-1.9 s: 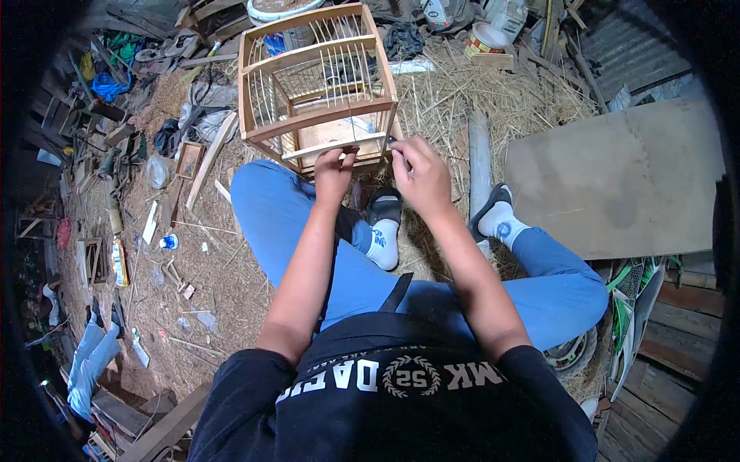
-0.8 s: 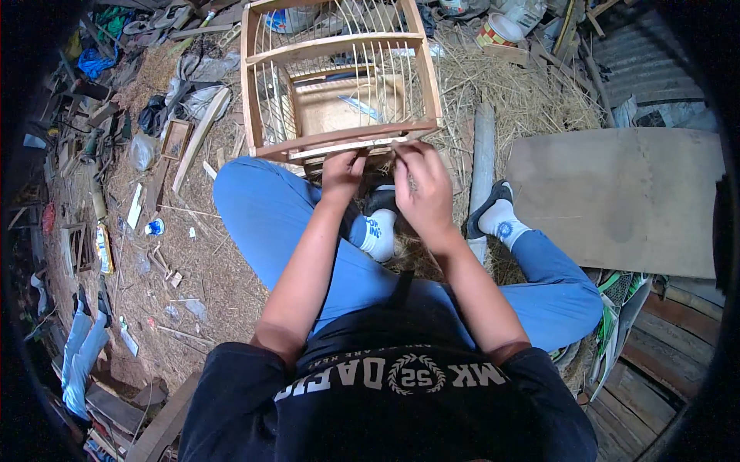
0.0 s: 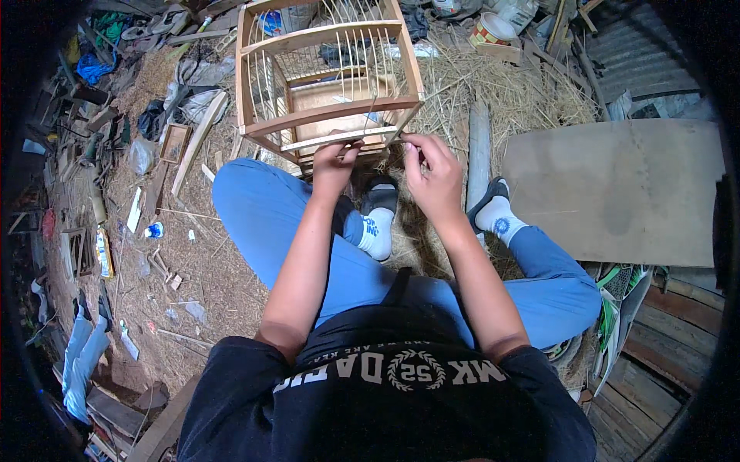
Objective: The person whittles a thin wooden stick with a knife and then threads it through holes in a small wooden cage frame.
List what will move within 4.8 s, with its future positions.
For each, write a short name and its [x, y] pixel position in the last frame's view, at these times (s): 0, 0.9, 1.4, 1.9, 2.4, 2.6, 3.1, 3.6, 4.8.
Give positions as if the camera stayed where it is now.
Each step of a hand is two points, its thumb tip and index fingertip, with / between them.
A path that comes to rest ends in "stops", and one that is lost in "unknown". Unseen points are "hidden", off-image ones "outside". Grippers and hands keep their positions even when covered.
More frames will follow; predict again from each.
left hand: [359, 147]/[360, 138] [356, 144]/[358, 137] [356, 152]/[359, 140] [354, 156]/[358, 143] [350, 161]/[357, 142] [351, 150]/[352, 143] [354, 150]/[356, 142] [358, 149]/[357, 141] [352, 155]/[357, 142]
right hand: [412, 147]/[409, 140] [369, 131]/[374, 125] [374, 136]/[381, 136] [373, 140]/[378, 135] [376, 140]/[377, 134] [377, 138]/[376, 133] [401, 167]/[400, 164] [399, 174]/[399, 169] [380, 177]/[373, 155]

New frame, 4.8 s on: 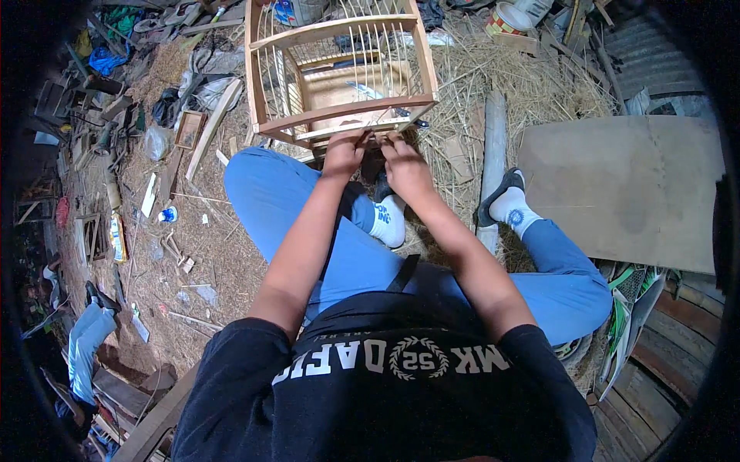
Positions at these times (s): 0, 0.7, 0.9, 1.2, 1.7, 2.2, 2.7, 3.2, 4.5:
right hand: [392, 162]/[384, 140] [391, 162]/[385, 143] [393, 164]/[386, 144] [394, 161]/[387, 142] [403, 141]/[398, 129] [398, 133]/[398, 122] [384, 123]/[384, 116] [383, 123]/[387, 119] [381, 115]/[382, 108]

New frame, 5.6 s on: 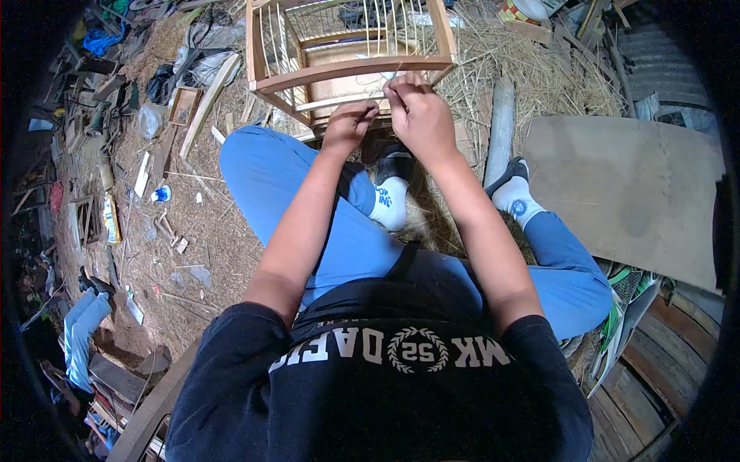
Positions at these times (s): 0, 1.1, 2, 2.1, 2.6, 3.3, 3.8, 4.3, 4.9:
wooden cage frame: [349, 49] [351, 31] [347, 33] [347, 33] [349, 34] [350, 30] [364, 0] [472, 74] [378, 88]
left hand: [376, 112]/[376, 106] [370, 92]/[347, 68] [395, 150]/[397, 130] [390, 145]/[391, 128] [318, 87]/[315, 80] [285, 97]/[276, 86] [255, 32]/[253, 23] [377, 34]/outside unknown
right hand: [389, 95]/[390, 89] [419, 101]/[420, 94] [451, 87]/[449, 80] [459, 82]/[456, 75] [438, 62]/[441, 50] [429, 65]/[433, 54] outside outside unknown

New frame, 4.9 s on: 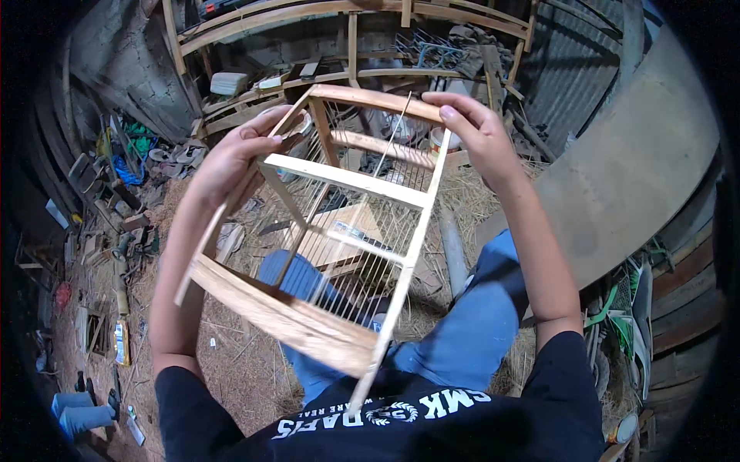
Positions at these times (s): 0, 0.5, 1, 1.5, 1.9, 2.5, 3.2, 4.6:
wooden cage frame: [335, 225] [297, 272] [300, 287] [300, 291] [296, 294] [304, 292] [315, 288] [313, 288]
thin wooden stick: [364, 199] [364, 199] [364, 199] [364, 199] [302, 279] [308, 278] [323, 279] [321, 280]
left hand: [279, 142]/[291, 110] [254, 200]/[270, 173] [260, 231]/[269, 204] [275, 223]/[282, 200] [329, 240]/[324, 235] [336, 238]/[334, 236] [348, 232]/[348, 237] [349, 231]/[349, 238]
right hand: [441, 111]/[425, 102] [389, 188]/[377, 178] [372, 213]/[361, 200] [373, 218]/[363, 206] [369, 225]/[359, 210] [372, 222]/[361, 213] [357, 209]/[354, 203] [357, 211]/[351, 204]

